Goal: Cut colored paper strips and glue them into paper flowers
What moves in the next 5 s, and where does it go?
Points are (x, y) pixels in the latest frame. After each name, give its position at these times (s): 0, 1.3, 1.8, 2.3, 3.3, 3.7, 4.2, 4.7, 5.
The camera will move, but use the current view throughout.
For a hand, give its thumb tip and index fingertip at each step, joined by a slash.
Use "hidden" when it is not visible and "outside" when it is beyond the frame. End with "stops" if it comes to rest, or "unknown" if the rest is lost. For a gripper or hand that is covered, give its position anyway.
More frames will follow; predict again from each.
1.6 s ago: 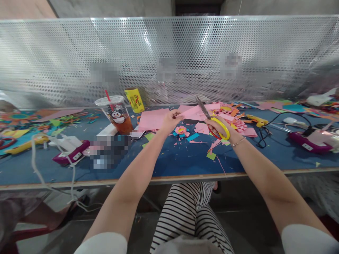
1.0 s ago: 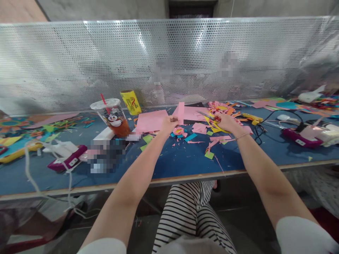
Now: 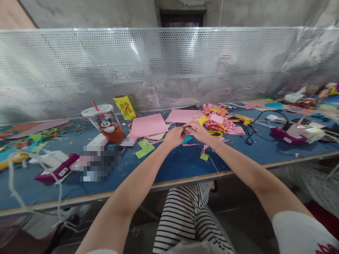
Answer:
left hand: (185, 134)/(185, 133) (178, 133)/(175, 134) (177, 133)/(175, 134) (178, 134)/(176, 134) (178, 131)/(176, 134) stops
right hand: (188, 129)/(185, 127) (184, 141)/(173, 135) (183, 142)/(172, 137) (184, 143)/(173, 139) (184, 145)/(174, 134) (184, 146)/(174, 137) (185, 143)/(176, 131) (184, 142)/(177, 128) (184, 141)/(176, 128)

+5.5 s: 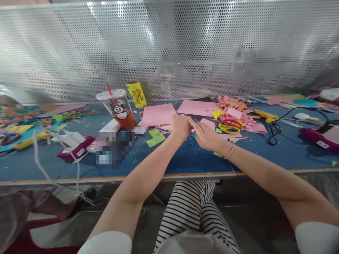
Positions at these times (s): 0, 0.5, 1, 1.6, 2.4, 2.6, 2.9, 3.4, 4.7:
yellow hot glue gun: (266, 116) (266, 116) (266, 116) (266, 116) (266, 116) (266, 116) (266, 116) (266, 116) (272, 105)
left hand: (189, 124)/(188, 127) (190, 125)/(186, 127) (189, 122)/(187, 124) (191, 122)/(189, 126) (192, 124)/(189, 126) (192, 126)/(189, 129) (189, 127)/(187, 129) (202, 119)/(205, 124) (198, 121)/(197, 122)
right hand: (196, 134)/(189, 122) (195, 138)/(186, 128) (196, 140)/(186, 131) (196, 141)/(186, 128) (198, 140)/(188, 128) (198, 140)/(188, 128) (197, 140)/(186, 129) (206, 122)/(199, 114) (268, 110)/(275, 108)

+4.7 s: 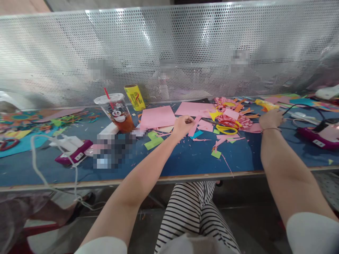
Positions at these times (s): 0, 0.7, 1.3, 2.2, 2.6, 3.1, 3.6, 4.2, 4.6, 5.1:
pink paper strip: (194, 126) (192, 123) (188, 116) (187, 115) (188, 116) (193, 120) (199, 118) (201, 117) (202, 117) (202, 120)
yellow hot glue gun: (268, 106) (249, 93) (211, 115) (212, 113) (215, 113) (228, 121) stops
left hand: (195, 123)/(194, 124) (190, 117)/(187, 118) (185, 115)/(183, 116) (186, 114)/(183, 115) (187, 116)/(184, 116) (192, 118)/(189, 118) (196, 123)/(196, 121) (199, 121)/(198, 120) (202, 124)/(199, 122) (202, 125)/(198, 122)
right hand: (265, 111)/(272, 108) (244, 103)/(256, 96) (212, 119)/(213, 115) (214, 118)/(216, 110) (215, 119)/(221, 112) (206, 122)/(204, 115) (198, 123)/(202, 124) (199, 120)/(204, 122) (199, 121)/(202, 122) (203, 118)/(205, 117)

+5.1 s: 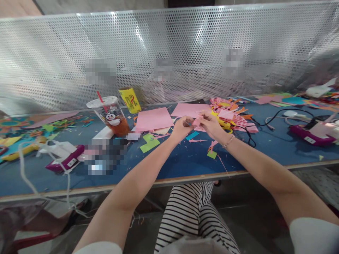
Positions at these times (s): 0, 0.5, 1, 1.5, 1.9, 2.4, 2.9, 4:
pink paper strip: (197, 121) (197, 118) (190, 117) (190, 120) (191, 121) (189, 118) (189, 111) (200, 117)
yellow hot glue gun: (221, 122) (221, 122) (213, 120) (212, 107) (208, 107) (209, 108) (219, 116) (230, 120)
left hand: (197, 127)/(194, 123) (196, 124)/(192, 124) (189, 121)/(187, 122) (190, 123)/(188, 126) (191, 124)/(189, 127) (189, 121)/(187, 123) (189, 123)/(189, 115) (182, 135)/(182, 129)
right hand: (198, 119)/(199, 118) (199, 118)/(197, 113) (212, 125)/(217, 122) (213, 114)/(219, 107) (211, 114)/(214, 109) (212, 114)/(215, 107) (218, 112)/(220, 111) (200, 121)/(202, 119)

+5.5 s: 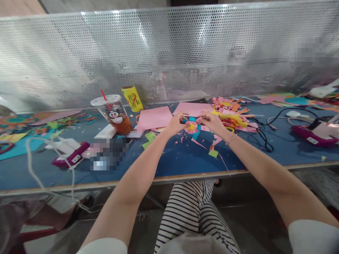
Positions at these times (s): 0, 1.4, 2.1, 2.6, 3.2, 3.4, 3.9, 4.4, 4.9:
pink, blue and yellow paper flower: (191, 126) (192, 126) (193, 117) (194, 119) (188, 116) (188, 115) (186, 131) stops
pink paper strip offcut: (217, 141) (217, 141) (217, 141) (217, 141) (217, 141) (217, 141) (217, 141) (219, 139) (213, 121)
left hand: (189, 126)/(189, 116) (189, 126)/(190, 122) (189, 122)/(194, 123) (191, 123)/(195, 123) (184, 119)/(186, 116) (186, 118)/(184, 116) (187, 129)/(183, 125) (180, 123)/(181, 124) (193, 122)/(190, 125)
right hand: (201, 121)/(197, 118) (197, 122)/(195, 120) (201, 125)/(199, 126) (200, 127)/(199, 129) (214, 110)/(214, 106) (228, 107)/(229, 105) (222, 121)/(221, 121) (224, 137)/(222, 137) (211, 115)/(216, 116)

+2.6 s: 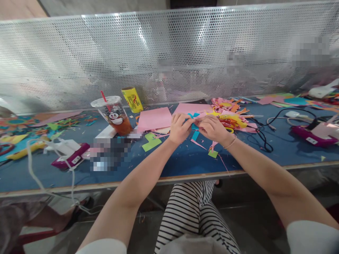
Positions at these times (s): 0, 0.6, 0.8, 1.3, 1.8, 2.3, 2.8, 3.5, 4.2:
pink, blue and yellow paper flower: (193, 119) (188, 117) (187, 116) (186, 132) (184, 134) stops
pink paper strip offcut: (217, 141) (217, 141) (217, 141) (217, 141) (218, 139) (212, 121) (211, 121) stops
left hand: (190, 124)/(195, 123) (184, 120)/(186, 117) (186, 119)/(184, 117) (186, 129)/(183, 126) (180, 124)/(180, 124) (193, 123)/(190, 125) (191, 117)/(190, 121) (192, 123)/(190, 122) (192, 125)/(195, 123)
right hand: (199, 127)/(198, 130) (213, 111)/(214, 106) (228, 108)/(229, 106) (222, 122)/(221, 122) (223, 138)/(221, 137) (211, 116)/(215, 116) (210, 117)/(215, 118) (208, 121)/(211, 119) (207, 120)/(212, 120)

